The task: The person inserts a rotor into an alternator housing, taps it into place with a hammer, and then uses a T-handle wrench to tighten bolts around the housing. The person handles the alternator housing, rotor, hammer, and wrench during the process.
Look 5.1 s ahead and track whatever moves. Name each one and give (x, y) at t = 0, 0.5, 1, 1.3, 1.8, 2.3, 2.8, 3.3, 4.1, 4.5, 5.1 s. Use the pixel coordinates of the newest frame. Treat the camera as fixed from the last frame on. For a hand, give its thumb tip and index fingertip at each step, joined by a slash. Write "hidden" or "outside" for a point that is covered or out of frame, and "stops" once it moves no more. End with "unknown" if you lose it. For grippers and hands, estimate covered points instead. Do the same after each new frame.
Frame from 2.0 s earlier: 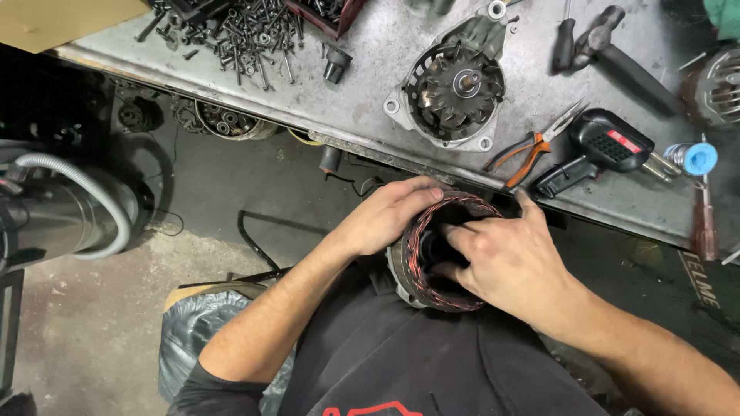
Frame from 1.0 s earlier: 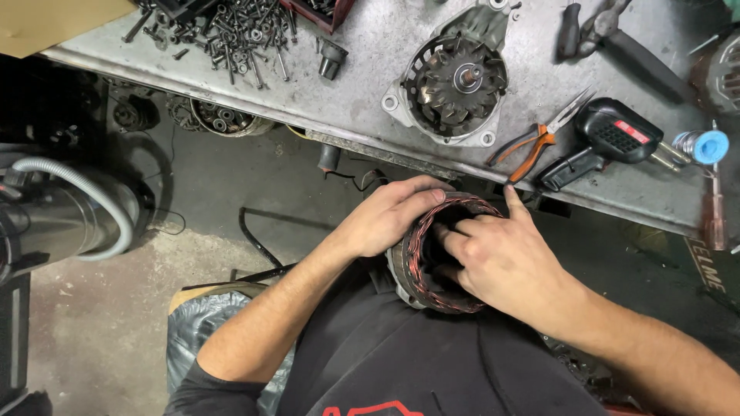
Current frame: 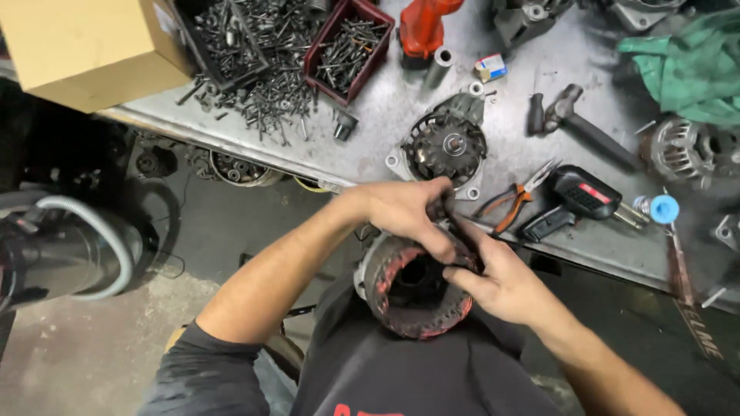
alternator rear housing with copper stator: (414, 284) (446, 290) (434, 279) (432, 280) (430, 278) (434, 278) (428, 282) (427, 289) stops
left hand: (441, 260)/(439, 213) (433, 246)/(427, 225) (433, 230)/(425, 234) (427, 236)/(422, 236) (416, 251)/(417, 231) (428, 232)/(423, 231) (424, 259)/(417, 236) (412, 260)/(406, 238) (407, 247)/(402, 249) (415, 249)/(410, 241) (415, 257)/(412, 238)
right hand: (454, 278)/(449, 218) (475, 293)/(489, 232) (439, 256)/(438, 223) (445, 254)/(440, 238) (427, 288)/(437, 240) (440, 269)/(449, 243) (426, 295)/(421, 248) (437, 286)/(445, 258) (434, 254)/(443, 248) (428, 301)/(434, 250) (443, 259)/(444, 249)

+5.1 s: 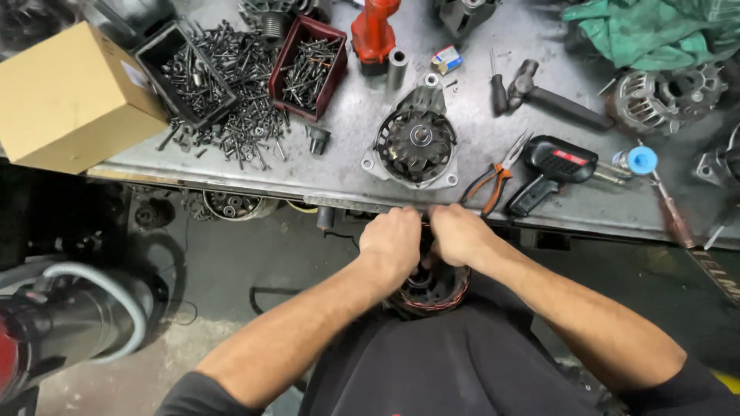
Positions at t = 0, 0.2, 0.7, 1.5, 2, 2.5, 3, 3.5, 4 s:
alternator rear housing with copper stator: (428, 275) (426, 272) (424, 266) (430, 262) (425, 264) (422, 261) (416, 264) (413, 258) (409, 261)
left hand: (409, 246)/(404, 229) (408, 234)/(403, 223) (404, 232)/(403, 219) (415, 231)/(411, 214) (415, 231)/(406, 217) (408, 210)/(408, 213) (399, 216)/(395, 218) (397, 224)/(397, 208) (396, 238)/(392, 216)
right hand: (437, 245)/(438, 236) (440, 240)/(441, 232) (433, 258)/(436, 231) (432, 264)/(436, 228) (436, 240)/(434, 224) (420, 246)/(419, 216) (431, 235)/(435, 235) (425, 257)/(424, 213) (408, 271)/(414, 227)

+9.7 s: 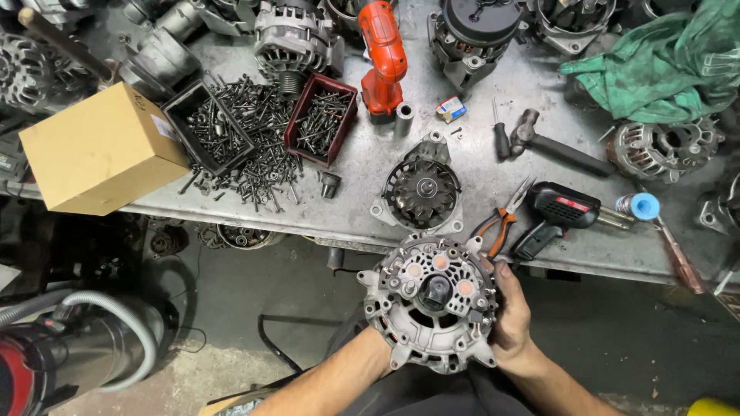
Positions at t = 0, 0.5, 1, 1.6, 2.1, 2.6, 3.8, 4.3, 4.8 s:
alternator rear housing with copper stator: (431, 303) (465, 299) (446, 212) (442, 197) (441, 196) (442, 195) (448, 197) (443, 196) (440, 185)
left hand: outside/(358, 401) (378, 313)/(380, 304) (393, 181)/(417, 162) (400, 168)/(412, 161) (407, 163)/(419, 159) (418, 149)/(419, 155) (410, 167)/(420, 160) (405, 177)/(414, 166) (403, 155)/(409, 159)
right hand: (504, 266)/(464, 255) (492, 257)/(462, 239) (493, 204)/(481, 158) (478, 180)/(465, 156) (467, 181)/(462, 167) (482, 143)/(459, 159) (468, 245)/(474, 197) (462, 193)/(462, 187) (446, 118)/(455, 139)

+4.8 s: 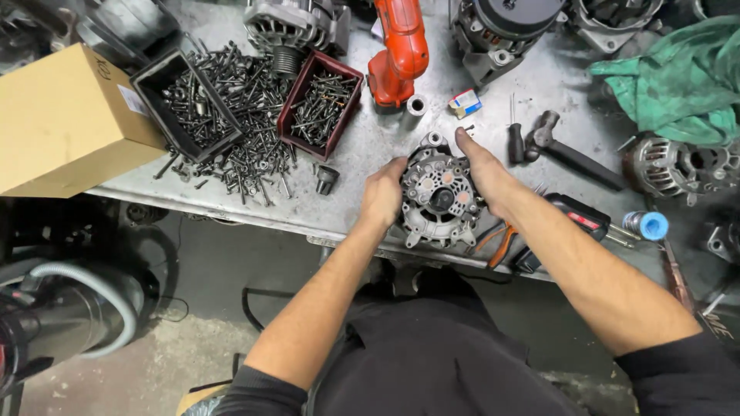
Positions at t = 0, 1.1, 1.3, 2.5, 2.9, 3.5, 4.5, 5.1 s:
ball-peen hammer with black handle: (568, 154) (568, 154) (568, 154) (568, 154) (564, 157) (581, 140) (533, 246) (482, 279)
left hand: (401, 161)/(407, 162) (431, 259)/(393, 182) (427, 255)/(396, 174) (406, 160)/(413, 165) (402, 169)/(407, 166) (393, 167)/(398, 174) (385, 172)/(392, 188) (391, 172)/(398, 181)
right hand: (455, 127)/(460, 145) (453, 253)/(471, 184) (459, 248)/(466, 190) (489, 127)/(482, 160) (546, 165)/(568, 151) (581, 171)/(595, 193) (526, 287)/(538, 287) (479, 315)/(500, 311)

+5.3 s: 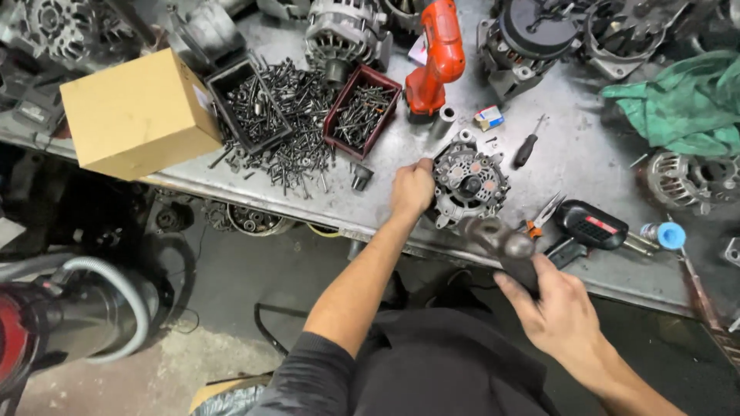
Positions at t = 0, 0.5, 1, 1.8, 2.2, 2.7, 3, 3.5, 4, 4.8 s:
ball-peen hammer with black handle: (516, 261) (490, 234) (496, 225) (530, 228) (556, 236) (515, 230) (552, 217) (504, 232) (549, 250) (532, 247)
left hand: (425, 161)/(426, 176) (425, 163)/(432, 175) (422, 163)/(430, 173) (427, 160)/(430, 165) (426, 157)/(430, 164) (427, 157)/(431, 161) (427, 156)/(431, 161) (424, 157)/(429, 162) (426, 156)/(430, 161) (427, 154)/(436, 163)
right hand: (505, 281)/(519, 274) (480, 257)/(506, 247) (488, 257)/(519, 250) (514, 254)/(524, 236) (536, 253)/(546, 245) (505, 247)/(530, 239) (530, 237)/(547, 231) (514, 258)/(495, 236) (539, 265)/(554, 275) (519, 261)/(538, 269)

